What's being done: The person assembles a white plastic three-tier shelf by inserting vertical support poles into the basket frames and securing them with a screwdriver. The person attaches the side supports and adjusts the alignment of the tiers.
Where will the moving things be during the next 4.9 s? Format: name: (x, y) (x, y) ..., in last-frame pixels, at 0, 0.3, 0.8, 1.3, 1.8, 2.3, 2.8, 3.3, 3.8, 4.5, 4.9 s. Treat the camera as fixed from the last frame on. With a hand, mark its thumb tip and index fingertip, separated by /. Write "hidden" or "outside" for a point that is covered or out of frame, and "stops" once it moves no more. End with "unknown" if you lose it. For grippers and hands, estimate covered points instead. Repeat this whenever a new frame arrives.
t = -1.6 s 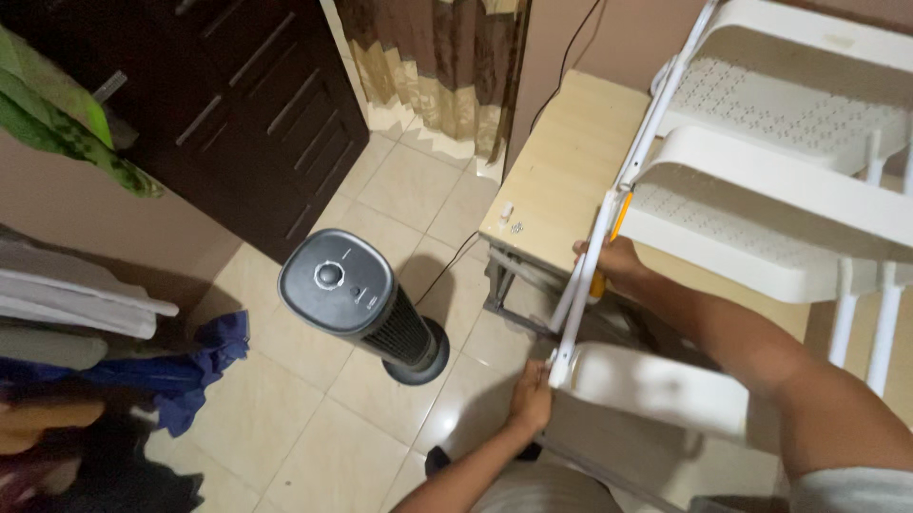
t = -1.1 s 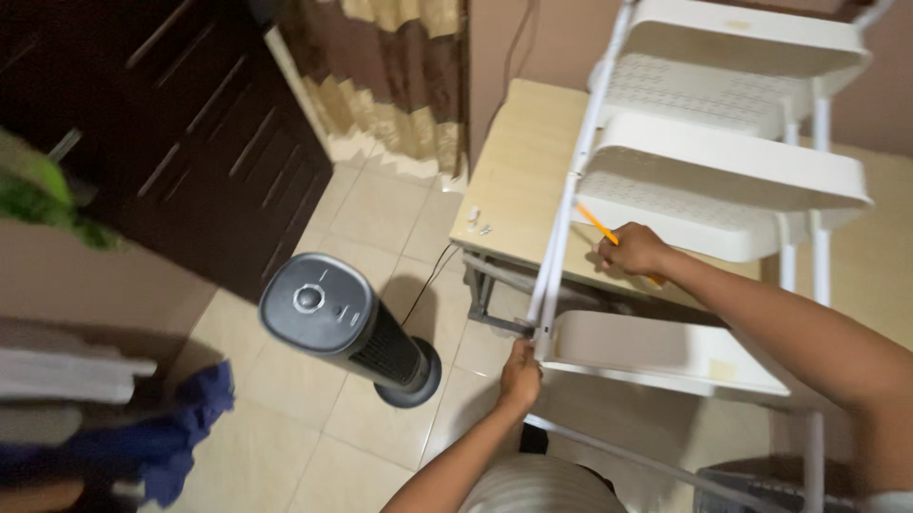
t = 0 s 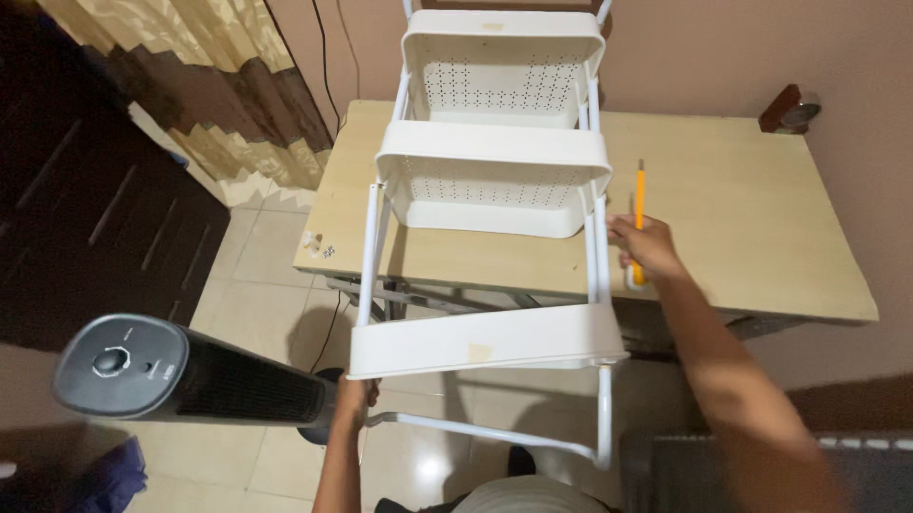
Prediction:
white three-tier basket shelf: (492, 185) (490, 187) (489, 184) (479, 186) (493, 184) (490, 186) (492, 201) (493, 207) (492, 196) stops
orange and white screwdriver: (639, 228) (621, 203) (621, 204) (657, 326) (646, 409) (651, 436) (657, 445) (640, 505) outside (654, 486) (709, 346)
white U-shaped tube handle: (492, 435) (499, 441) (499, 437) (497, 429) (505, 433) (500, 447) (505, 456) (499, 465) (484, 457) (504, 450) (514, 436)
left hand: (360, 352)/(372, 373) (362, 365)/(373, 386) (363, 381)/(372, 389) (361, 374)/(373, 384) (367, 370)/(380, 377) (369, 364)/(380, 371) (375, 372)/(386, 374) (375, 370)/(386, 373) (376, 366)/(388, 368) (373, 354)/(386, 355) (372, 355)/(383, 356)
right hand: (612, 222)/(611, 226) (584, 210)/(598, 203) (582, 212)/(593, 204) (620, 313)/(618, 313) (610, 388)/(606, 385) (614, 407)/(614, 403) (619, 408)/(621, 406) (602, 438)/(612, 414) (551, 449)/(554, 409) (629, 417)/(633, 393) (689, 334)/(691, 321)

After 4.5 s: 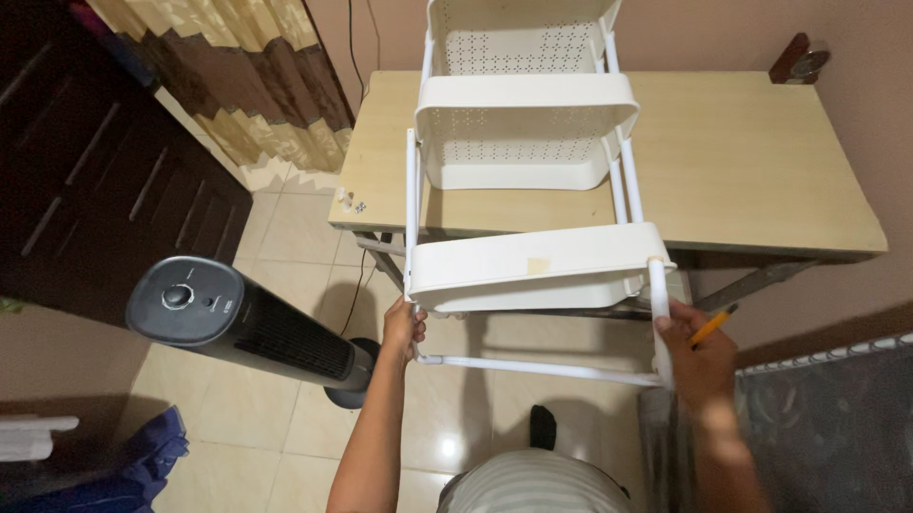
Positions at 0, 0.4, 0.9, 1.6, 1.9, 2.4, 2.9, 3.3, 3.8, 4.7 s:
orange and white screwdriver: (702, 335) (734, 257) (653, 207) (657, 188) stops
white U-shaped tube handle: (542, 369) (547, 368) (539, 376) (545, 370) (546, 364) (555, 355) (549, 369) (538, 353) (351, 363) (533, 376)
left hand: (411, 294)/(424, 296) (411, 296)/(421, 297) (399, 306)/(406, 316) (404, 304)/(410, 309) (404, 297)/(414, 302) (414, 292)/(423, 289) (411, 294)/(421, 296) (408, 293)/(422, 299) (402, 302)/(418, 301) (411, 289)/(423, 290)
right hand: (664, 322)/(666, 304) (714, 264)/(715, 253) (653, 211)/(657, 205) (646, 211)/(669, 196) (661, 218)/(692, 210) (705, 383)/(685, 372) (717, 346)/(683, 368) (657, 321)/(643, 332) (310, 397)/(335, 372) (675, 382)/(664, 398)

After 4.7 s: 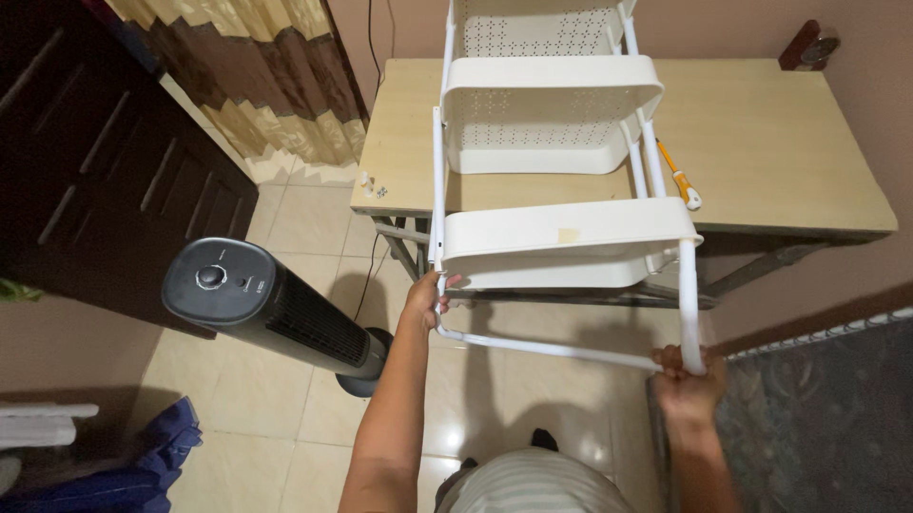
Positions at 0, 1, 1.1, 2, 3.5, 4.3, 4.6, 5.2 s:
white three-tier basket shelf: (549, 123) (543, 125) (543, 126) (548, 122) (514, 127) (514, 129) (522, 129) (527, 127)
white U-shaped tube handle: (564, 351) (583, 313) (585, 316) (652, 390) (749, 141) (727, 138) (709, 138) (692, 139)
left hand: (437, 270)/(448, 272) (433, 271)/(447, 273) (432, 269)/(446, 273) (436, 270)/(447, 271) (416, 275)/(428, 280) (410, 282)/(420, 286) (414, 282)/(424, 286) (413, 289)/(425, 291)
right hand: (705, 350)/(695, 365) (679, 233)/(663, 251) (697, 233)/(689, 257) (824, 305)/(820, 313) (817, 217)/(805, 210) (794, 198)/(768, 197) (725, 194)/(725, 201) (720, 216)/(719, 222)

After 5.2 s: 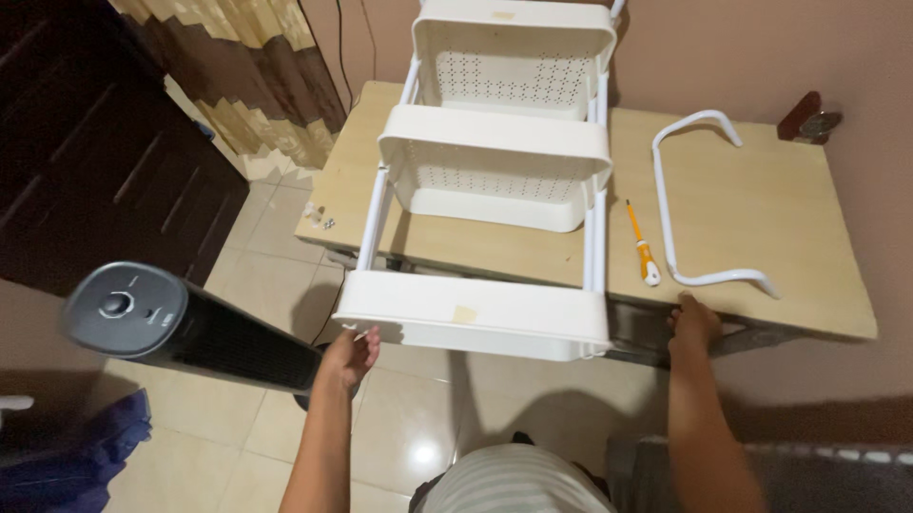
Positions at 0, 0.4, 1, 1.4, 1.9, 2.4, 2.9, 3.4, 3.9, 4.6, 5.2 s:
left hand: (355, 326)/(368, 329) (368, 318)/(379, 323) (371, 334)/(380, 332) (366, 337)/(371, 334) (370, 332)/(381, 328) (365, 284)/(387, 288) (361, 296)/(378, 294) (358, 304)/(373, 300) (362, 275)/(375, 281) (361, 309)/(375, 302) (356, 292)/(368, 298)
right hand: (683, 290)/(683, 296) (586, 355)/(592, 336) (621, 319)/(602, 316) (618, 325)/(603, 319) (616, 320)/(600, 320) (611, 318)/(598, 322) (614, 318)/(597, 315) (616, 313)/(599, 304) (619, 318)/(603, 306) (608, 313)/(598, 303) (619, 307)/(605, 301)

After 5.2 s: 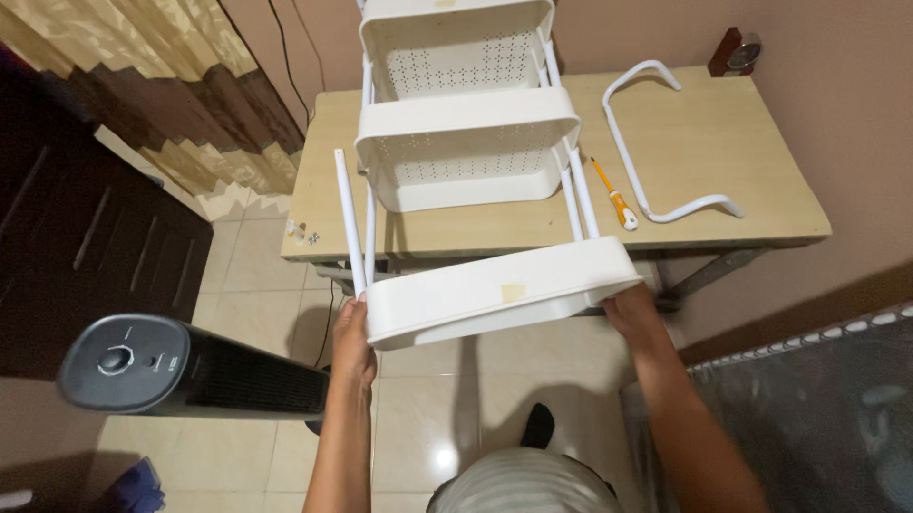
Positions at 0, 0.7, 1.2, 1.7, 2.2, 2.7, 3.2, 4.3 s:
orange and white screwdriver: (613, 194) (613, 194) (613, 194) (613, 194) (613, 194) (613, 194) (613, 194) (693, 226)
left hand: (363, 295)/(375, 299) (375, 340)/(389, 330) (366, 301)/(379, 294) (366, 287)/(377, 283) (354, 308)/(362, 293) (337, 328)/(348, 306) (358, 337)/(353, 317) (352, 318)/(349, 316)
right hand: (613, 262)/(598, 260) (602, 263)/(590, 256) (610, 269)/(594, 263) (611, 272)/(601, 265) (605, 278)/(591, 269) (604, 277)/(581, 269) (604, 254)/(599, 248) (728, 217)/(742, 200)

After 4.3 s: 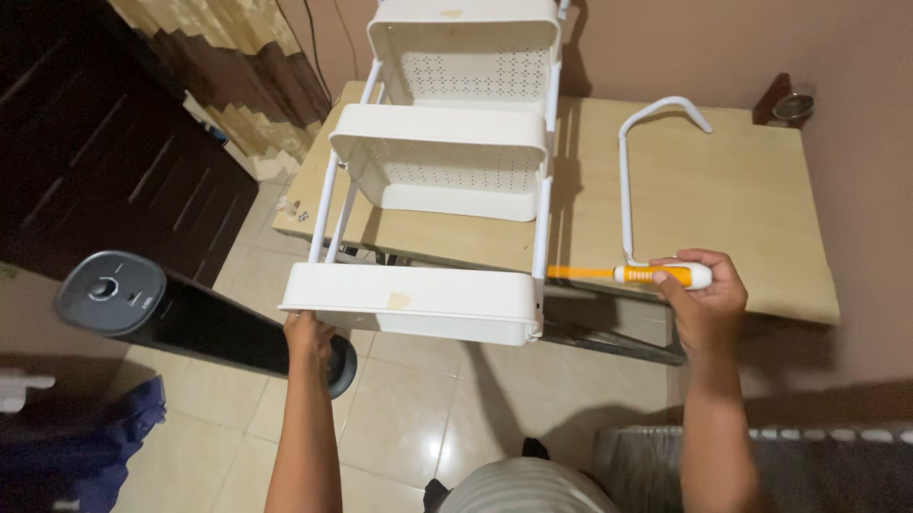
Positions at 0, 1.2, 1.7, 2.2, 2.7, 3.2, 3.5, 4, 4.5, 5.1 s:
orange and white screwdriver: (628, 274) (621, 281) (586, 269) (600, 302) (615, 341) (551, 348) (540, 340) (537, 349) (547, 365) (566, 343)
left hand: (312, 296)/(313, 295) (311, 296)/(312, 290) (307, 294)/(307, 290) (312, 294)/(309, 287) (312, 295)/(312, 290) (312, 291)/(312, 289) (316, 294)/(315, 289) (316, 298)/(316, 292) (319, 325)/(323, 303) (333, 270)/(344, 267)
right hand: (661, 271)/(678, 257) (642, 262)/(661, 252) (592, 253)/(607, 233) (623, 319)/(607, 292) (569, 332)/(559, 313) (521, 320)/(545, 313) (523, 308)/(540, 310) (519, 317)/(536, 313) (522, 336)/(542, 311) (558, 302)/(552, 300)

